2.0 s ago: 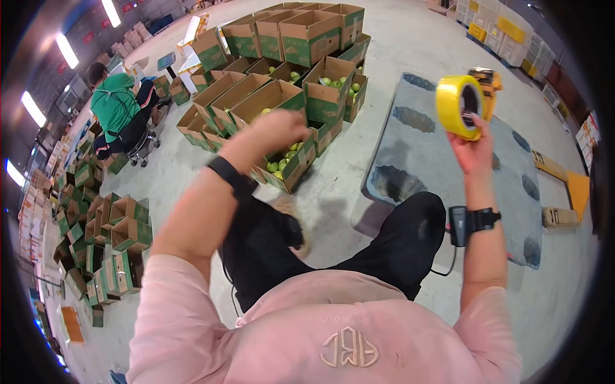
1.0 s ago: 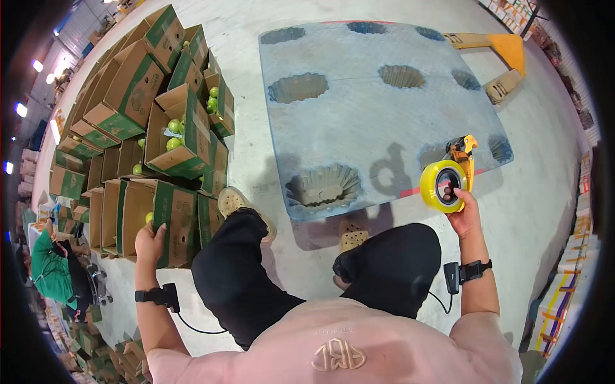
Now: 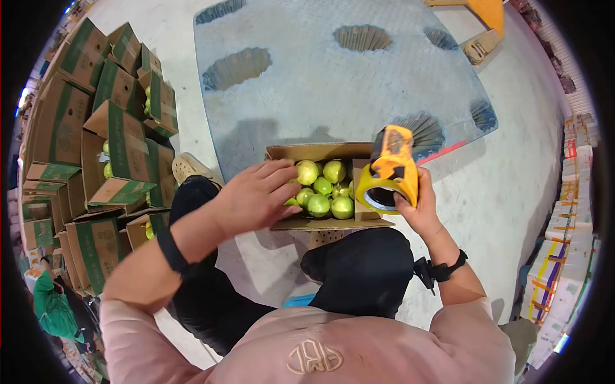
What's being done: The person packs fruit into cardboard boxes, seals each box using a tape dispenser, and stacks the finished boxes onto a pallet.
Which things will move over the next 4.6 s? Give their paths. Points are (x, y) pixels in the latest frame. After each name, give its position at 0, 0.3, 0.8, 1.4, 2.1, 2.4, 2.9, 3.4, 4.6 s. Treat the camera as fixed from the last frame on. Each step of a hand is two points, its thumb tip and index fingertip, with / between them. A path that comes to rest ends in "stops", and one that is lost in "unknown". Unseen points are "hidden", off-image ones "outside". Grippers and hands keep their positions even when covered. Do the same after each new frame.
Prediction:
yellow tape dispenser: (388, 173) (426, 151) (373, 147) (361, 153) (400, 176) (378, 126) (392, 142) (366, 172) (318, 176)
left hand: (296, 212)/(297, 186) (340, 212)/(361, 190) (297, 223)/(294, 206) (301, 209)/(275, 175) (289, 185)/(272, 158) (290, 183)/(271, 159) (296, 158)/(279, 140) (294, 163)/(283, 144) (281, 153)/(277, 152)
right hand: (396, 195)/(406, 169) (430, 169)/(438, 151) (392, 168)/(400, 138) (374, 162)/(376, 140) (407, 189)/(416, 169) (394, 147)/(400, 124) (403, 178)/(416, 137) (384, 191)/(390, 163) (347, 190)/(324, 158)

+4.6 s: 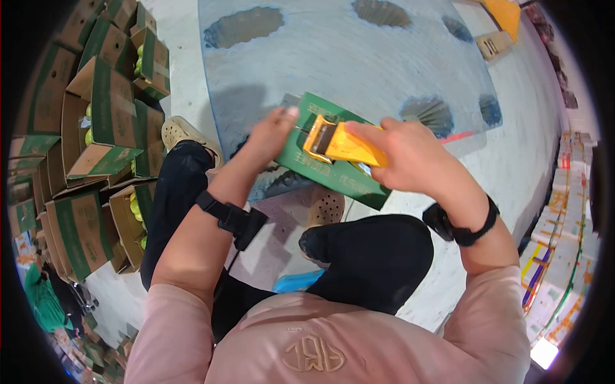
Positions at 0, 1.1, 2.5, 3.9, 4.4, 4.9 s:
yellow tape dispenser: (346, 146) (353, 121) (437, 126) (485, 168) (493, 140) (464, 100)
green and brown cardboard fruit box: (334, 152) (324, 170) (340, 147) (288, 106) stops
green and brown cardboard fruit box: (101, 119) (101, 119) (101, 119) (301, 39) (388, 127) (378, 153)
left hand: (294, 118)/(286, 116) (331, 226)/(344, 189) (315, 167)/(296, 143) (135, 138)/(148, 108) (399, 187)/(427, 137) (353, 268)/(370, 222)
right hand: (377, 165)/(355, 127) (374, 140)/(380, 94) (431, 151)/(424, 129) (493, 186)/(483, 172) (493, 170)/(502, 145) (481, 136)/(499, 108)

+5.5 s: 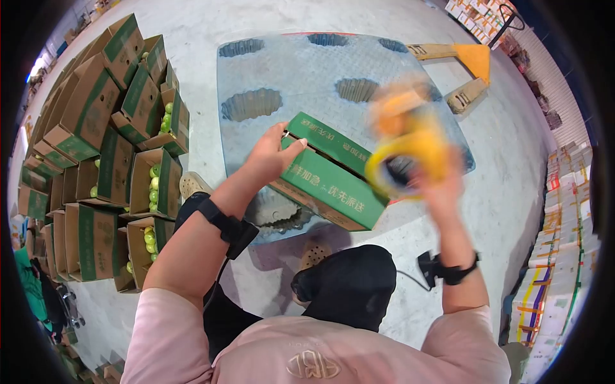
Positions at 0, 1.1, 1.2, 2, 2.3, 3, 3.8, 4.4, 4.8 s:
yellow tape dispenser: (406, 144) (260, 119) (290, 109) (395, 190) (367, 87) (377, 225) (444, 139) (388, 158) (354, 197)
green and brown cardboard fruit box: (290, 168) (290, 168) (290, 168) (290, 168) (290, 168) (290, 168) (290, 168) (312, 161) (294, 193)
green and brown cardboard fruit box: (332, 173) (322, 182) (322, 185) (333, 168) (336, 171) (341, 170) (377, 129) (365, 132) (365, 132)
left hand: (307, 147)/(294, 129) (326, 212)/(331, 173) (325, 211)/(334, 176) (286, 194)/(288, 145) (306, 232)/(332, 202) (313, 223)/(335, 198) (363, 147)/(349, 102) (281, 163)/(272, 162) (251, 215)/(246, 206)
right hand: (415, 172)/(424, 155) (236, 111)/(249, 101) (264, 103)/(279, 87) (385, 194)/(389, 173) (357, 68)/(361, 63) (380, 223)/(393, 202) (445, 153)/(440, 140) (388, 169)/(385, 160) (363, 203)/(359, 187)

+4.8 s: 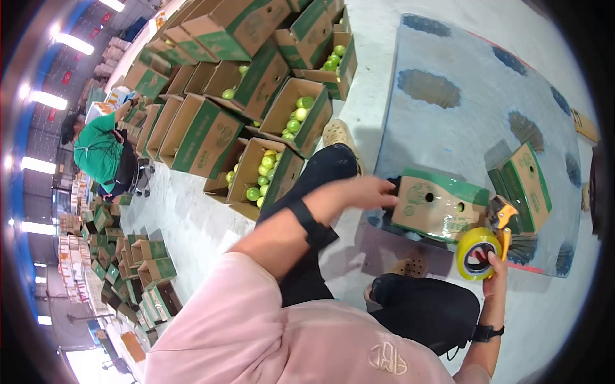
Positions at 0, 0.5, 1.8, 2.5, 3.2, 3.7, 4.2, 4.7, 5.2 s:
yellow tape dispenser: (485, 242) (502, 241) (531, 233) (588, 162) (560, 182) (552, 228) hidden (523, 215) (504, 175)
green and brown cardboard fruit box: (264, 179) (267, 182) (454, 223) (448, 219) (446, 216) (448, 219) (453, 198) (443, 214) (446, 213)
left hand: (395, 202)/(391, 189) (268, 197)/(262, 199) (464, 217)/(470, 206) (458, 247)/(482, 225) (441, 201)/(447, 169) (433, 241)/(442, 213) (429, 232)/(426, 224) (411, 249)/(395, 221) (420, 212)/(402, 149)
right hand: (491, 254)/(493, 234) (507, 249)/(510, 234) (524, 256)/(540, 244) (564, 206)/(573, 192) (542, 216)/(558, 189) (550, 246)/(558, 230) unknown

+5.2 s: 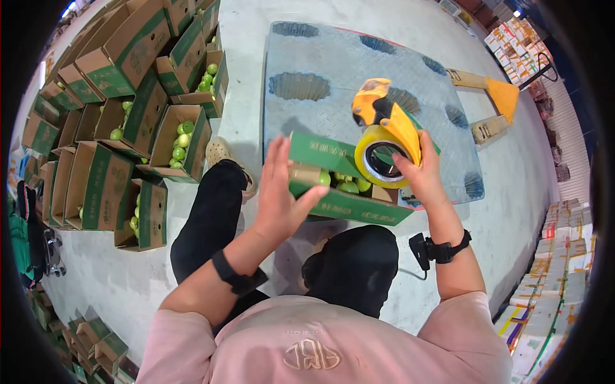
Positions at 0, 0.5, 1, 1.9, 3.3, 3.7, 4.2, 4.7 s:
yellow tape dispenser: (386, 137) (447, 113) (428, 151) (408, 183) (404, 177) (388, 173) (416, 204) (441, 176)
green and brown cardboard fruit box: (346, 182) (348, 173) (350, 174) (345, 172) (345, 172) (344, 171) (355, 168) (360, 184)
left hand: (324, 188)/(293, 142) (329, 146)/(312, 122) (336, 134)/(324, 115) (228, 67)/(232, 80) (300, 89)/(296, 98) (301, 149)/(297, 148) (342, 124)/(328, 121) (305, 158)/(303, 155)
right hand: (395, 156)/(403, 138) (455, 134)/(463, 116) (440, 172)/(453, 134) (424, 201)/(425, 157) (415, 200)/(425, 160) (402, 181)/(398, 146) (430, 226)/(429, 191) (444, 181)/(457, 162)

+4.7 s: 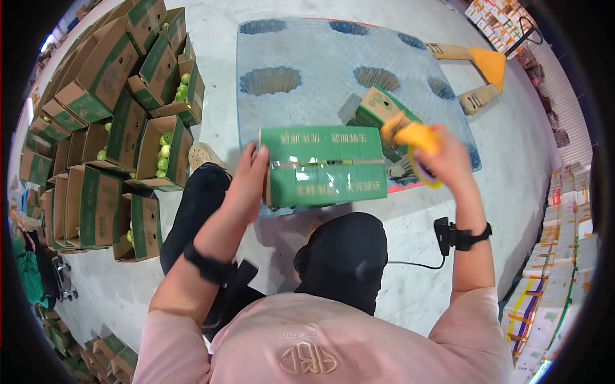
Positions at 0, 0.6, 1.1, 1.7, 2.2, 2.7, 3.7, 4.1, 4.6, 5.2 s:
yellow tape dispenser: (415, 146) (372, 104) (303, 101) (374, 221) (440, 140) (474, 142) (371, 161) (369, 162) (416, 143) (433, 99)
green and brown cardboard fruit box: (324, 166) (319, 158) (328, 164) (331, 152) (346, 162) (426, 94) (400, 93) stops
green and brown cardboard fruit box: (162, 153) (162, 153) (162, 153) (162, 153) (162, 153) (162, 153) (165, 152) (162, 155) (317, 165) (312, 180)
left hand: (261, 148)/(264, 146) (300, 213)/(309, 165) (328, 222)/(337, 180) (317, 204)/(324, 160) (308, 182)/(290, 161) (389, 96)/(389, 64) (180, 163)/(171, 166) (156, 163)/(153, 166) (294, 214)/(287, 209) (326, 201)/(343, 172)
right hand: (419, 151)/(431, 129) (386, 120)/(400, 90) (274, 88)/(294, 81) (378, 213)/(388, 198) (429, 162)/(427, 142) (469, 155)/(468, 141) (379, 166)/(377, 159) (378, 165)/(375, 160) (419, 164)/(428, 146) (440, 117)/(444, 102)

